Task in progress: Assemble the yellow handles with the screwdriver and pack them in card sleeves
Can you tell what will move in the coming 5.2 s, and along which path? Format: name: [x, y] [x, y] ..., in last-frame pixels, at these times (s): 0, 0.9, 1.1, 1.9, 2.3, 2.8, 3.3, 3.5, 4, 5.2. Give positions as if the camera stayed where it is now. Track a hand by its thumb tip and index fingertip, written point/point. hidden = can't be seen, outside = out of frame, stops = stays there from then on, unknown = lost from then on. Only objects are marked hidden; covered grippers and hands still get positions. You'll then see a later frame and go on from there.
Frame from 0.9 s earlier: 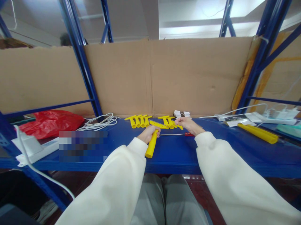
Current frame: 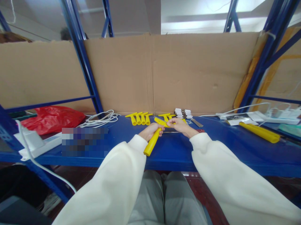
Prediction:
red-handled screwdriver: [178, 132] [178, 132] [178, 132] [183, 128] stops
left hand: [164, 128]/[165, 125] [162, 123]/[159, 122] [160, 124]/[157, 122] [156, 127]/[157, 126] stops
right hand: [166, 124]/[168, 125] [170, 115]/[172, 114] [179, 118]/[182, 119] [185, 130]/[187, 128] stops

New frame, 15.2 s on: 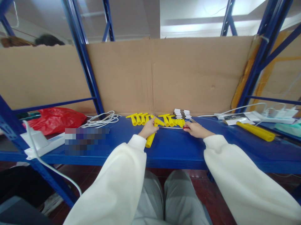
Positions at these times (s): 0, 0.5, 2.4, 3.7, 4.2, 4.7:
left hand: [158, 128]/[156, 117] [159, 129]/[157, 118] [163, 131]/[161, 120] [166, 132]/[165, 119] [166, 131]/[164, 118] [164, 129]/[166, 118]
right hand: [184, 128]/[183, 129] [184, 128]/[184, 129] [179, 122]/[179, 124] [170, 127]/[171, 127] [170, 125]/[171, 125] [169, 123]/[172, 124]

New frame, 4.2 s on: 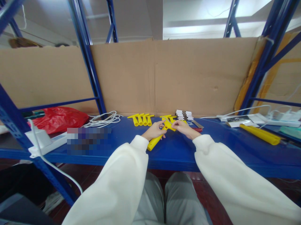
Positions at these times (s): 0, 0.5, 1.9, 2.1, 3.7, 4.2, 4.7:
yellow scraper handle: [160, 134] [160, 134] [164, 126] [160, 125] [163, 132] stops
left hand: [168, 132]/[166, 119] [166, 130]/[168, 119] [169, 118]/[168, 111] [165, 116]/[163, 111] [168, 127]/[168, 121] stops
right hand: [172, 126]/[173, 126] [171, 124]/[174, 125] [191, 117]/[189, 119] [193, 121]/[190, 121] unknown

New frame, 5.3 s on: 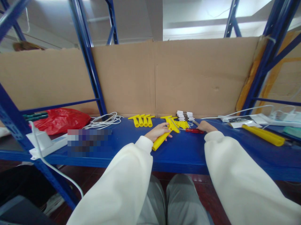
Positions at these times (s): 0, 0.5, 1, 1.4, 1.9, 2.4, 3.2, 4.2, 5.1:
yellow scraper handle: [164, 136] [164, 136] [165, 136] [165, 136] [165, 137] [166, 136] [157, 131] stops
red-handled screwdriver: [185, 131] [185, 131] [185, 131] hidden hidden hidden hidden [181, 124] [181, 123]
left hand: [171, 130]/[170, 123] [171, 131]/[172, 124] [173, 132]/[175, 124] [174, 132]/[175, 124] [174, 132]/[176, 125] [175, 133]/[178, 126] [162, 124]/[162, 117] [161, 125]/[161, 121] [161, 127]/[161, 120]
right hand: [192, 125]/[195, 125] [182, 120]/[181, 122] [172, 123]/[175, 125] [172, 123]/[175, 125] [171, 124]/[173, 126] [172, 126]/[175, 126] unknown

